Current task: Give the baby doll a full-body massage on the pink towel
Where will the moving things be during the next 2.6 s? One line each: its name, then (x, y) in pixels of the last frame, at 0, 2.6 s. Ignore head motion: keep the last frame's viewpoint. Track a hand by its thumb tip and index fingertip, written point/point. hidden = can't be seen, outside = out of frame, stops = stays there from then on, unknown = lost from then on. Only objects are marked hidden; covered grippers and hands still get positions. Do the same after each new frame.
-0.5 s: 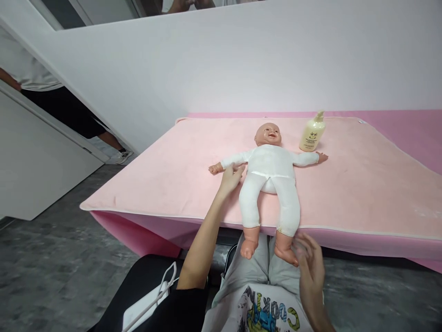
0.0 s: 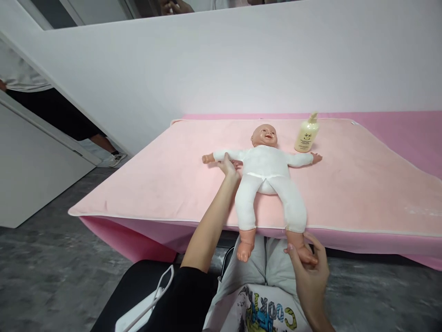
left hand: (225, 153)/(221, 154) (241, 150)/(233, 137)
right hand: (292, 245)/(303, 235) (285, 215)/(299, 212)

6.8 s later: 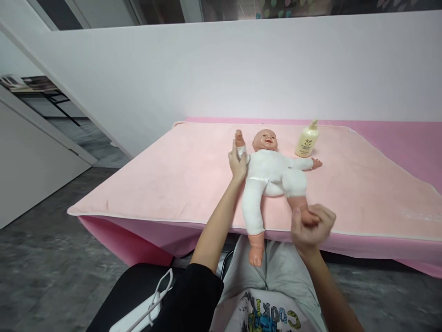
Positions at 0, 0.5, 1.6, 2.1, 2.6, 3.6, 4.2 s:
left hand: (244, 153)/(233, 141) (253, 161)/(257, 147) unknown
right hand: (295, 209)/(307, 210) (284, 178)/(288, 179) (296, 230)/(305, 233) (297, 234)/(305, 237) (300, 243)/(309, 239) (289, 162)/(295, 160) (291, 162)/(293, 157)

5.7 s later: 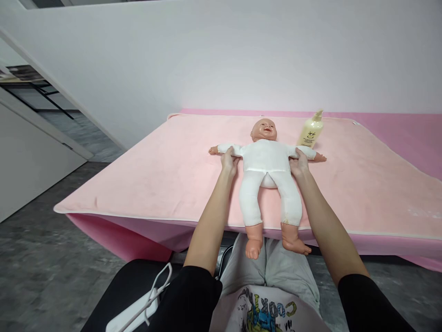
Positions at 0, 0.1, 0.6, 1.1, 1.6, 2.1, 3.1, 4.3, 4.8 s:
left hand: (233, 148)/(231, 148) (223, 148)/(220, 148) (203, 148)/(205, 146) (205, 148)/(208, 148) (201, 149)/(208, 146) (203, 149)/(207, 148) (208, 147)/(208, 150) (201, 150)/(208, 147) (199, 151)/(207, 146)
right hand: (295, 149)/(292, 148) (304, 150)/(303, 148) (331, 153)/(328, 155) (328, 147)/(325, 153) (338, 149)/(324, 152) (338, 152)/(324, 152) (328, 151)/(326, 154) (328, 147)/(321, 151) (335, 150)/(321, 151)

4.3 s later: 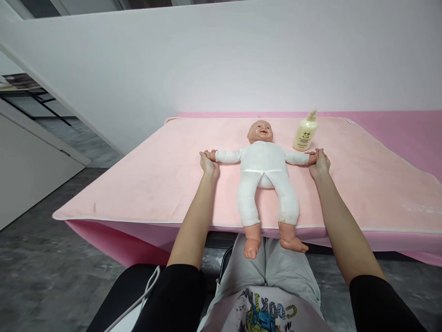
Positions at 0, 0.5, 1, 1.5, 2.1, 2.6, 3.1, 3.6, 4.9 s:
left hand: (199, 152)/(206, 149) (197, 154)/(205, 148) (211, 149)/(207, 151) (196, 154)/(206, 152) (191, 154)/(206, 150) (210, 147)/(208, 151) (203, 147)/(210, 151) (201, 148)/(209, 151) (216, 154)/(215, 154)
right hand: (324, 146)/(318, 150) (331, 148)/(317, 150) (314, 150)/(317, 153) (318, 145)/(317, 153) (333, 148)/(318, 152) (310, 153)/(317, 149) (313, 151)/(317, 150) (317, 148)/(316, 151) (296, 153)/(301, 148)

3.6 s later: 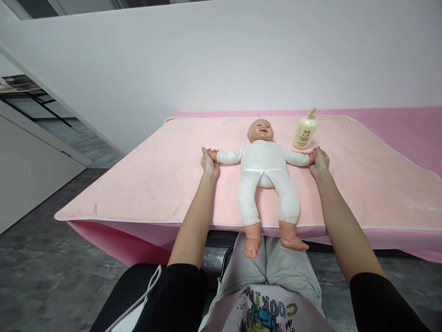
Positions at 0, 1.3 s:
left hand: (201, 148)/(209, 150) (216, 154)/(215, 153)
right hand: (317, 147)/(316, 150) (296, 151)/(301, 147)

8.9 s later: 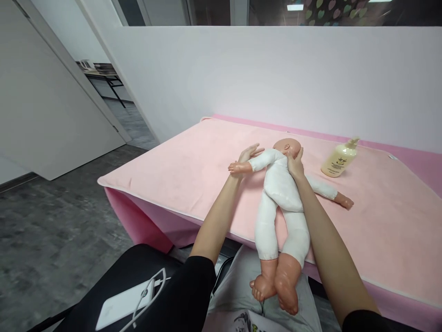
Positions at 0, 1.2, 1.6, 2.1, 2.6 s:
left hand: (251, 145)/(262, 153) (279, 170)/(272, 159) (274, 170)/(269, 164) (273, 165)/(275, 165) (275, 176)/(276, 181)
right hand: (288, 152)/(302, 148) (294, 167)/(296, 167) (307, 173)/(309, 176) (308, 170)/(302, 171) (288, 207)/(287, 187)

